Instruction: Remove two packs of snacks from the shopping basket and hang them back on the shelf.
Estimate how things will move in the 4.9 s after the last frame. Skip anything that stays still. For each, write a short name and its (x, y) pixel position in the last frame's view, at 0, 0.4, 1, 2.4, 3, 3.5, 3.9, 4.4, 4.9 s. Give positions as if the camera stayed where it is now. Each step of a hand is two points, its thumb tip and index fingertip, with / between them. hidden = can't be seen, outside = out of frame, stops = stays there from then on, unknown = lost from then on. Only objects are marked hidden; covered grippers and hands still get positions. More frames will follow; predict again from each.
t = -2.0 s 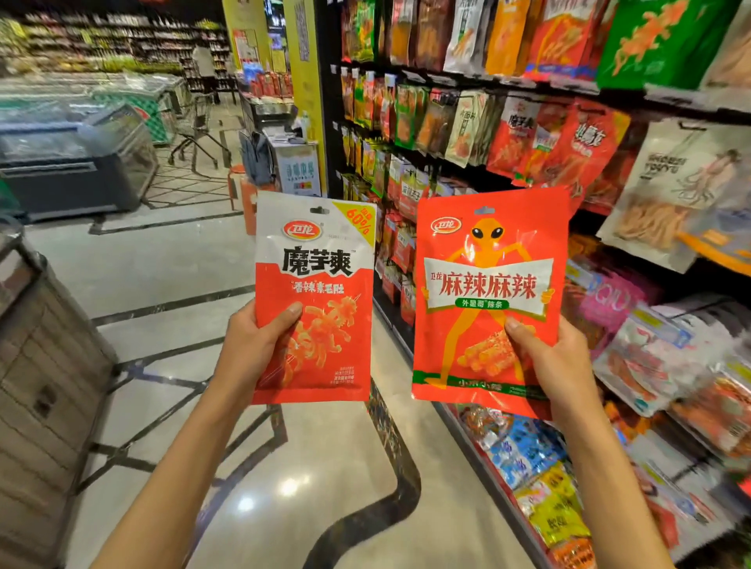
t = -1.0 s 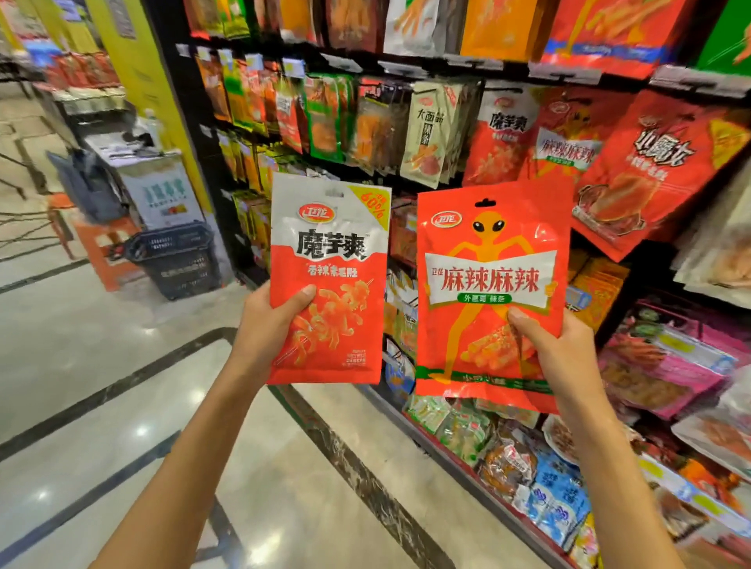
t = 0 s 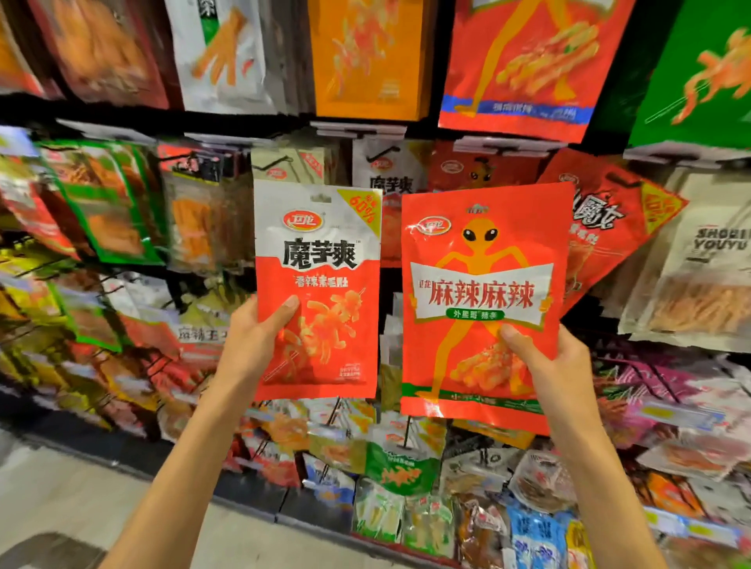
red and white konjac snack pack: (317, 291) (342, 249) (351, 239) (358, 237) (359, 236) (366, 230) (362, 226) (359, 203) (372, 226)
red snack pack with yellow alien and green stripe: (483, 305) (499, 295) (496, 280) (478, 267) (481, 257) (475, 255) (481, 250) (471, 229) (471, 229)
left hand: (295, 296)/(299, 290) (327, 255)/(331, 246) (337, 243)/(340, 236) (346, 238)/(352, 235) (349, 237)/(352, 236) (354, 235)/(363, 237) (353, 235)/(359, 245) (339, 269)/(335, 253) (526, 315)/(518, 272)
right hand: (506, 325)/(510, 305) (512, 314)/(519, 297) (512, 297)/(519, 280) (498, 276)/(503, 262) (501, 259)/(504, 248) (489, 247)/(502, 247) (497, 243)/(506, 251) (524, 294)/(540, 286) (738, 383)/outside

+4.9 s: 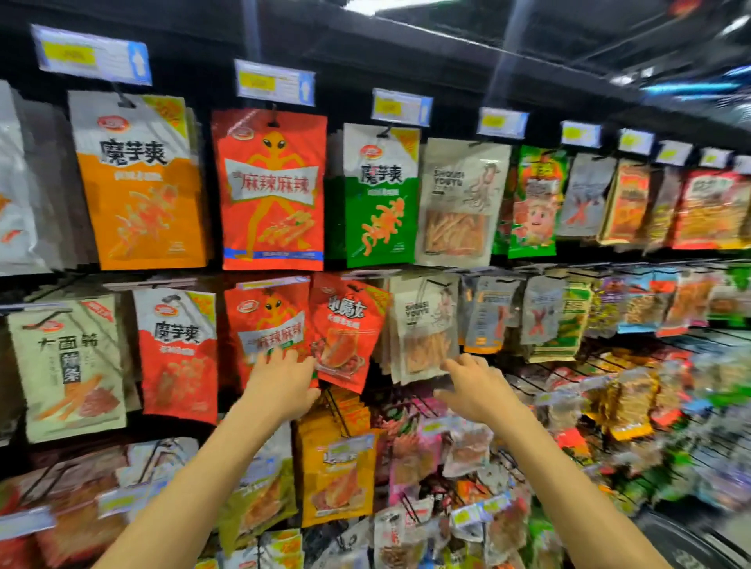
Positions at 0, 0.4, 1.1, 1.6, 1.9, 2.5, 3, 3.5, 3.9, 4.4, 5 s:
left hand: (318, 387)/(307, 359) (517, 410)/(500, 379) outside outside outside outside/(744, 440) (725, 507)/(705, 509) outside outside outside outside
right hand: (432, 387)/(442, 362) (627, 425)/(633, 401) outside outside outside outside outside (732, 565)/(719, 561) outside outside outside

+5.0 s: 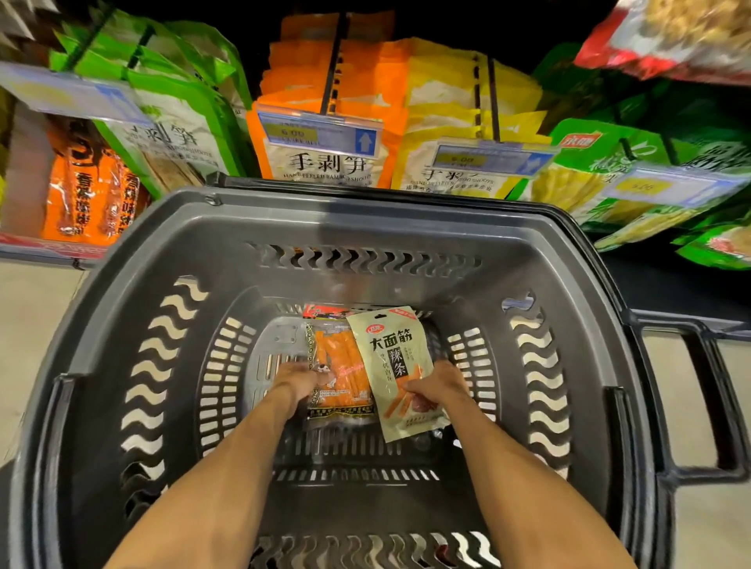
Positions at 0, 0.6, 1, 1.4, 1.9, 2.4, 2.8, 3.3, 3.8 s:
clear pack of orange strips with red and black top: (339, 366) (242, 375) hidden hidden hidden hidden hidden hidden hidden
pale green spicy strip pack: (398, 371) (427, 365) hidden hidden hidden hidden hidden hidden hidden
left hand: (335, 383)/(313, 376) (220, 413)/(223, 393) unknown
right hand: (401, 385)/(418, 383) (421, 403)/(437, 388) unknown

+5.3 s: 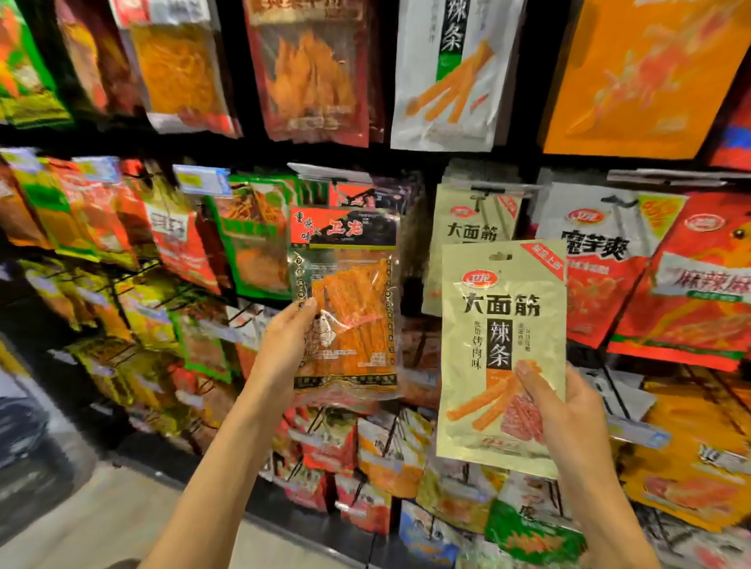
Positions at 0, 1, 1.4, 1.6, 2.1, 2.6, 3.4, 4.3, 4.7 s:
clear pack of orange strips with red and black top: (345, 305) (344, 271) (344, 260) (345, 256) (356, 261) (352, 260) (346, 256) stops
pale green spicy strip pack: (502, 354) (480, 322) (478, 311) (479, 304) (480, 286) (479, 278) (469, 263) stops
left hand: (315, 290)/(315, 289) (321, 263)/(334, 269) (327, 257)/(339, 263) (333, 254)/(346, 264) (336, 254)/(348, 262) (338, 254)/(350, 260) (309, 277)/(296, 258) (296, 273)/(291, 254) (318, 243)/(308, 223)
right hand: (516, 359)/(517, 346) (480, 320)/(485, 303) (479, 309)/(486, 294) (481, 302)/(484, 288) (481, 288)/(480, 278) (472, 273)/(479, 277) (466, 299)/(492, 290) (374, 293)/(395, 268) (360, 265)/(408, 242)

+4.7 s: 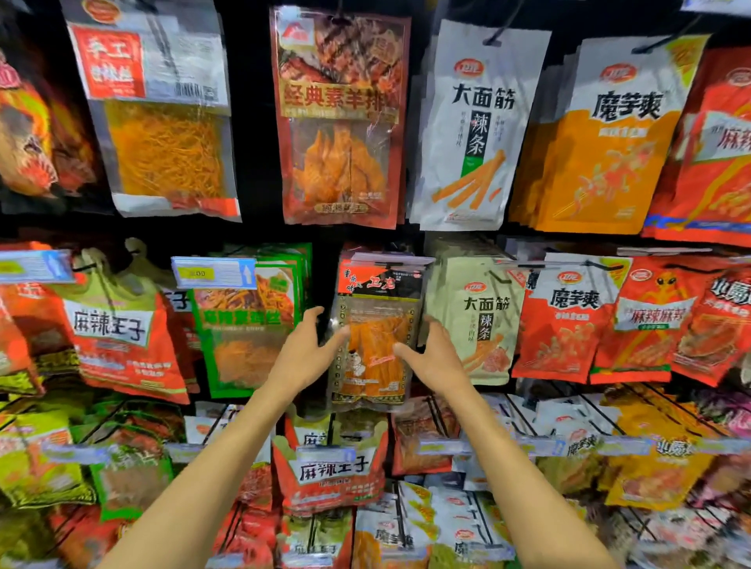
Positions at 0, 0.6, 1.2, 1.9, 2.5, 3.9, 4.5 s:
left hand: (349, 326)/(320, 305) (363, 335)/(329, 307) (369, 340)/(346, 323) (370, 334)/(348, 318) (360, 316)/(343, 302) (401, 373)/(384, 346) (482, 356)/(458, 334)
right hand: (392, 342)/(425, 312) (377, 340)/(415, 316) (381, 340)/(404, 321) (384, 334)/(407, 314) (386, 329)/(405, 312) (464, 389)/(466, 348) (523, 361)/(528, 341)

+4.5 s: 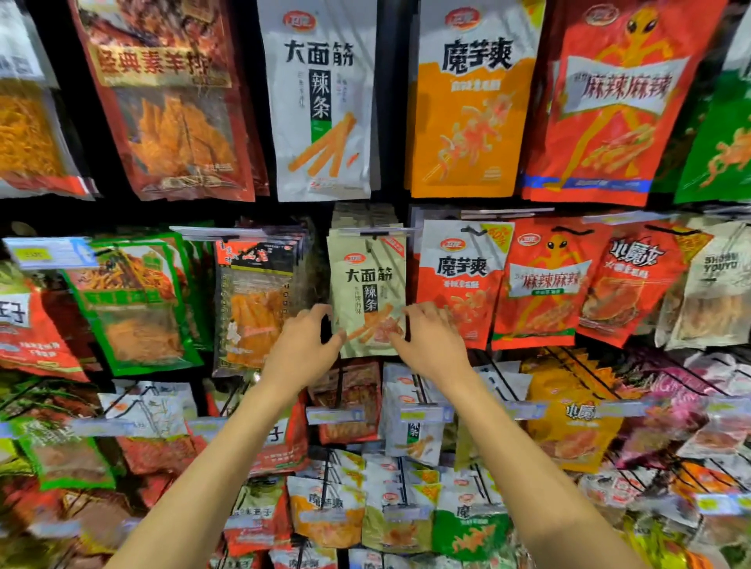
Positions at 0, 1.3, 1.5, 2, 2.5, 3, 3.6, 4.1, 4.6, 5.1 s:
left hand: (344, 327)/(330, 305) (351, 281)/(337, 281) (350, 277)/(337, 278) (349, 274)/(341, 272) (346, 280)/(342, 278) (350, 284)/(339, 285) (361, 323)/(344, 296) (387, 349)/(369, 324) (442, 343)/(422, 328) (441, 287)/(415, 269)
right hand: (391, 330)/(407, 310) (375, 284)/(404, 289) (371, 282)/(403, 287) (371, 280)/(405, 287) (370, 281)/(403, 288) (377, 287)/(408, 294) (388, 334)/(402, 322) (440, 355)/(447, 320) (489, 347)/(495, 320) (482, 294)/(496, 282)

